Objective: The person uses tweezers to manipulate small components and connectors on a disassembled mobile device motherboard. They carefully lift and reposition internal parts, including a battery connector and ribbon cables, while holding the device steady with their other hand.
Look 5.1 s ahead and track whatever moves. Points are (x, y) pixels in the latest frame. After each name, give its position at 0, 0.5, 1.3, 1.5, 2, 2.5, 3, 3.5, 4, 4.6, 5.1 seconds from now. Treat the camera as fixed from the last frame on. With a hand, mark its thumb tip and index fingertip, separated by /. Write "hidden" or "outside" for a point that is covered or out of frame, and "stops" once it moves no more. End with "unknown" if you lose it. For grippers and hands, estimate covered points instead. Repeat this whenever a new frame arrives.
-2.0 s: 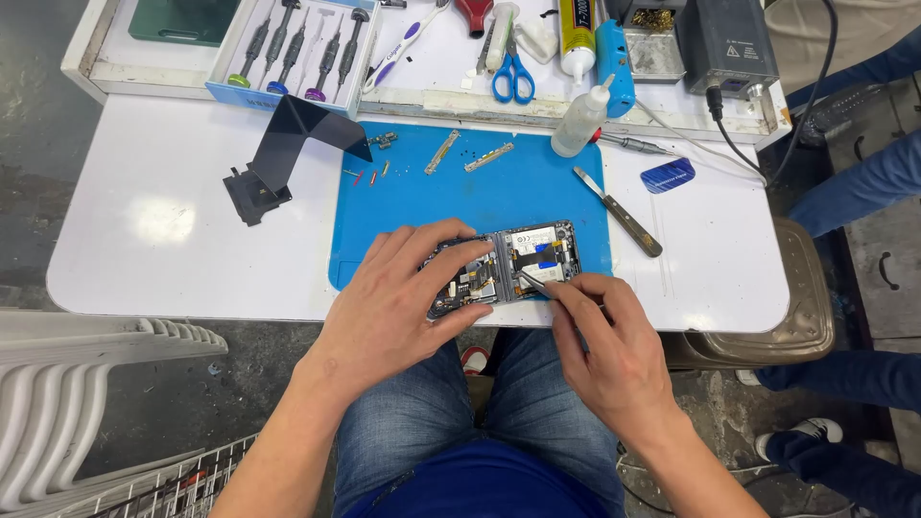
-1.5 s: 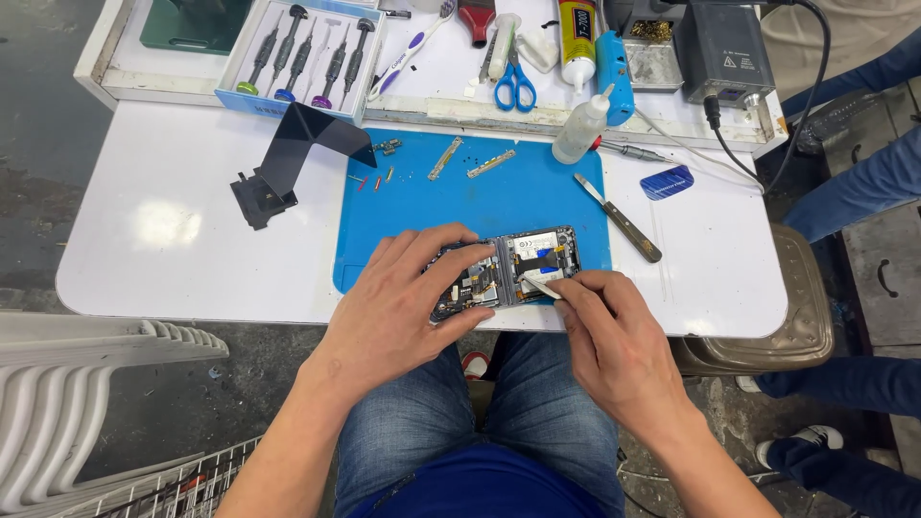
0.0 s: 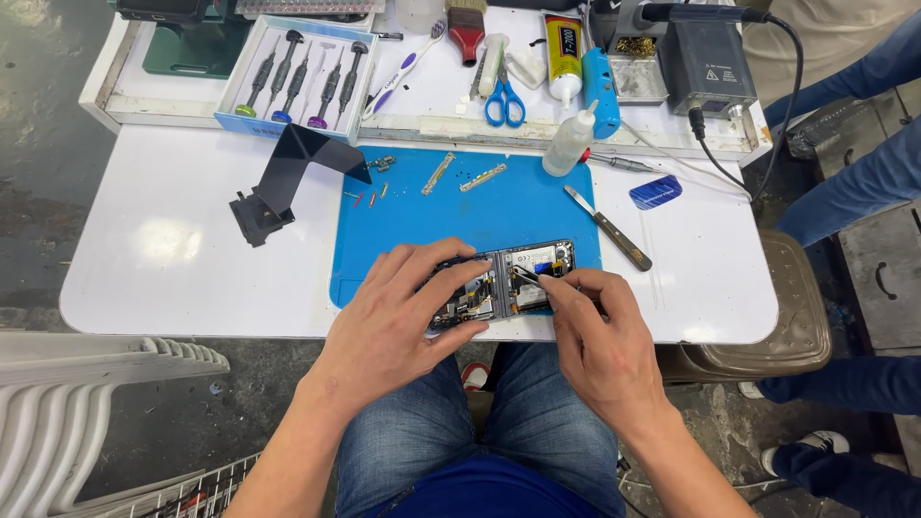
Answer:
metal tweezers: (537, 282) (537, 280) (534, 282) (537, 284) (538, 283) (535, 281) (563, 281) (567, 303) (552, 315) (533, 306) (529, 301)
right hand: (559, 303)/(547, 275) (564, 305)/(547, 278) (554, 302)/(543, 276) (555, 300)/(543, 270) (556, 299)/(540, 268) (556, 299)/(542, 269) (581, 301)/(566, 272) (571, 316)/(564, 292) (550, 327)/(551, 307) (536, 317)/(539, 313) (534, 314)/(535, 305)

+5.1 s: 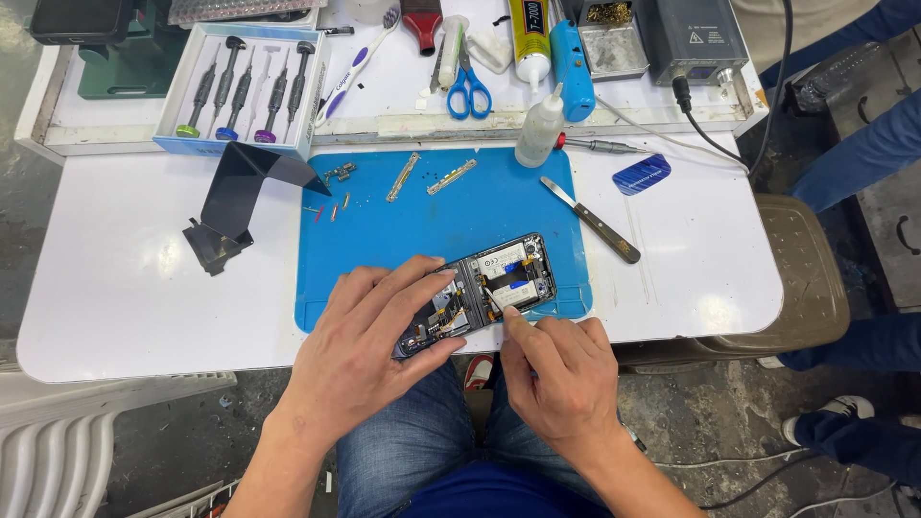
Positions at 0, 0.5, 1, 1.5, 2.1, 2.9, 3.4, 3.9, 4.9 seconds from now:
metal tweezers: (502, 311) (547, 274) (488, 379) (560, 320) (533, 303) (508, 305) (493, 303) (492, 307) (520, 316)
left hand: (461, 344)/(450, 275) (460, 344)/(448, 274) (457, 339)/(483, 291) (465, 314)/(466, 281) (461, 307)/(453, 284) (461, 309)/(451, 288) stops
right hand: (509, 324)/(509, 316) (529, 291)/(538, 254) (479, 343)/(487, 328) (547, 333)/(542, 304) (535, 311)/(530, 291) (515, 317)/(510, 298) (507, 323)/(495, 292) (508, 327)/(493, 299) (511, 325)/(516, 300)

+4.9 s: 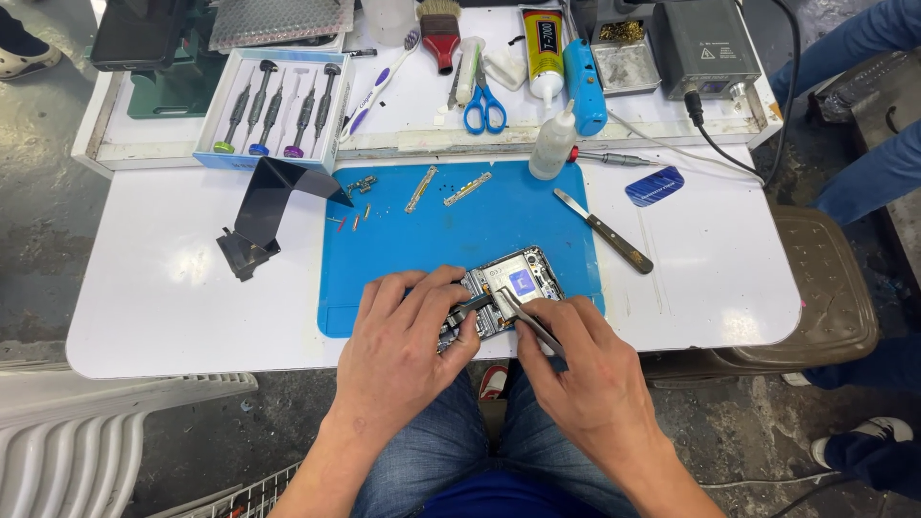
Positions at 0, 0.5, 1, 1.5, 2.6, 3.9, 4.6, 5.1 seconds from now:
metal tweezers: (532, 324) (535, 319) (517, 312) (516, 316) (529, 333) (524, 323) (516, 325) (512, 305)
right hand: (524, 333)/(529, 308) (530, 328)/(529, 305) (525, 334)/(519, 321) (521, 329)/(517, 317) (526, 340)/(527, 330) (523, 342)/(525, 330) (523, 337)/(521, 325) (522, 336)/(515, 318)

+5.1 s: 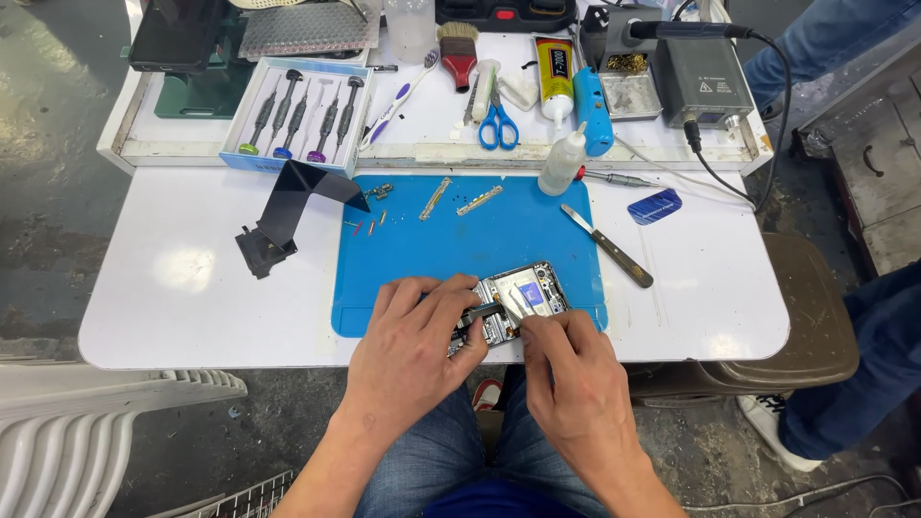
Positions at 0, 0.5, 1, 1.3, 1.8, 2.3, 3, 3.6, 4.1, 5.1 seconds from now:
metal tweezers: (522, 312) (543, 326) (530, 328) (529, 328) (530, 329) (530, 327) (529, 329) (530, 329) (544, 339) (501, 444)
left hand: (480, 322)/(473, 304) (480, 324)/(472, 306) (478, 323)/(472, 306) (480, 325)/(472, 307) (480, 325)/(474, 307) (481, 326)/(473, 306) (481, 326)/(473, 306) (482, 328)/(474, 306) (479, 331)/(478, 306) (354, 438)/(336, 475)
right hand: (530, 342)/(524, 325) (542, 341)/(539, 313) (529, 342)/(527, 315) (534, 340)/(529, 318) (531, 338)/(524, 316) (534, 340)/(528, 318) (532, 344)/(527, 319) (534, 343)/(530, 321) (545, 353)/(538, 331) (490, 454)/(481, 425)

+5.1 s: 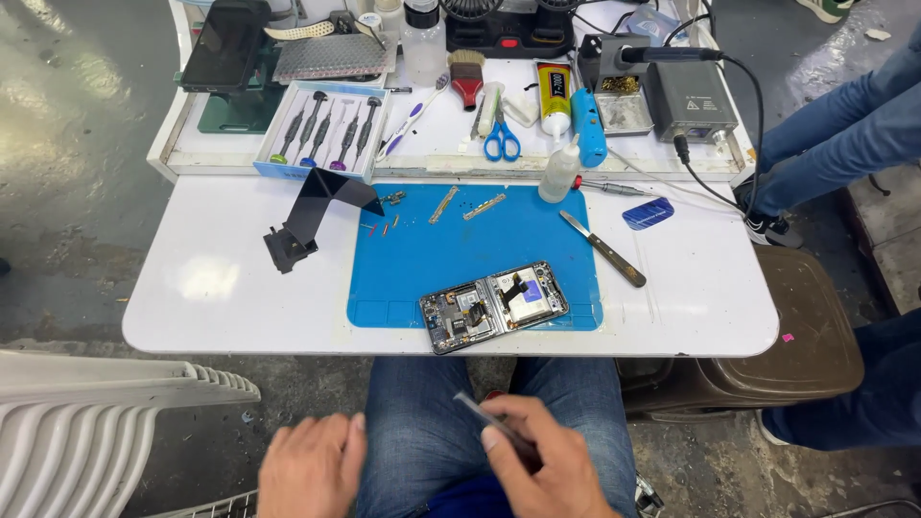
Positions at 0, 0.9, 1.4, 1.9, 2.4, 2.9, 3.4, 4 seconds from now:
metal tweezers: (498, 427) (533, 326) (553, 350) (552, 343) (525, 337) (521, 335) (518, 338) (513, 327)
left hand: (362, 424)/(344, 459) (473, 353)/(454, 316) (470, 360)/(447, 329) (491, 354)/(488, 308) (495, 340)/(484, 301) (497, 346)/(474, 282) (496, 342)/(466, 268) (496, 343)/(468, 264)
right hand: (487, 436)/(480, 411) (521, 332)/(522, 310) (540, 355)/(543, 334) (536, 345)/(538, 340) (508, 337)/(506, 323) (506, 335)/(503, 326) (506, 341)/(507, 337) (500, 329)/(499, 323)

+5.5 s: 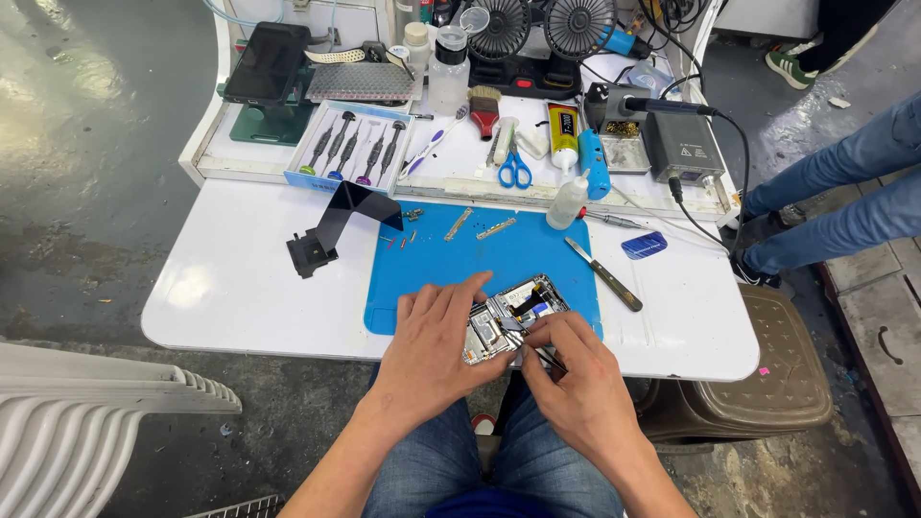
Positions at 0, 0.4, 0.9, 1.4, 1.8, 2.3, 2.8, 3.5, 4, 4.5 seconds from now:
disassembled foldable phone: (502, 322) (501, 322) (501, 320) (499, 320) (507, 320) (511, 303) (513, 308) (515, 311) stops
metal tweezers: (537, 353) (537, 353) (534, 351) (534, 347) (613, 312) (593, 282) (618, 292) stops
left hand: (511, 354)/(490, 279) (512, 356)/(490, 279) (512, 354)/(490, 278) (512, 355)/(489, 278) (498, 373)/(479, 297) (515, 344)/(485, 256) (529, 357)/(509, 275) (521, 356)/(514, 296) stops
right hand: (528, 352)/(530, 353) (529, 355)/(529, 357) (524, 355)/(524, 353) (523, 343)/(523, 338) (607, 309)/(626, 272) (591, 289)/(586, 268) (529, 308)/(528, 300) (531, 312)/(531, 314) stops

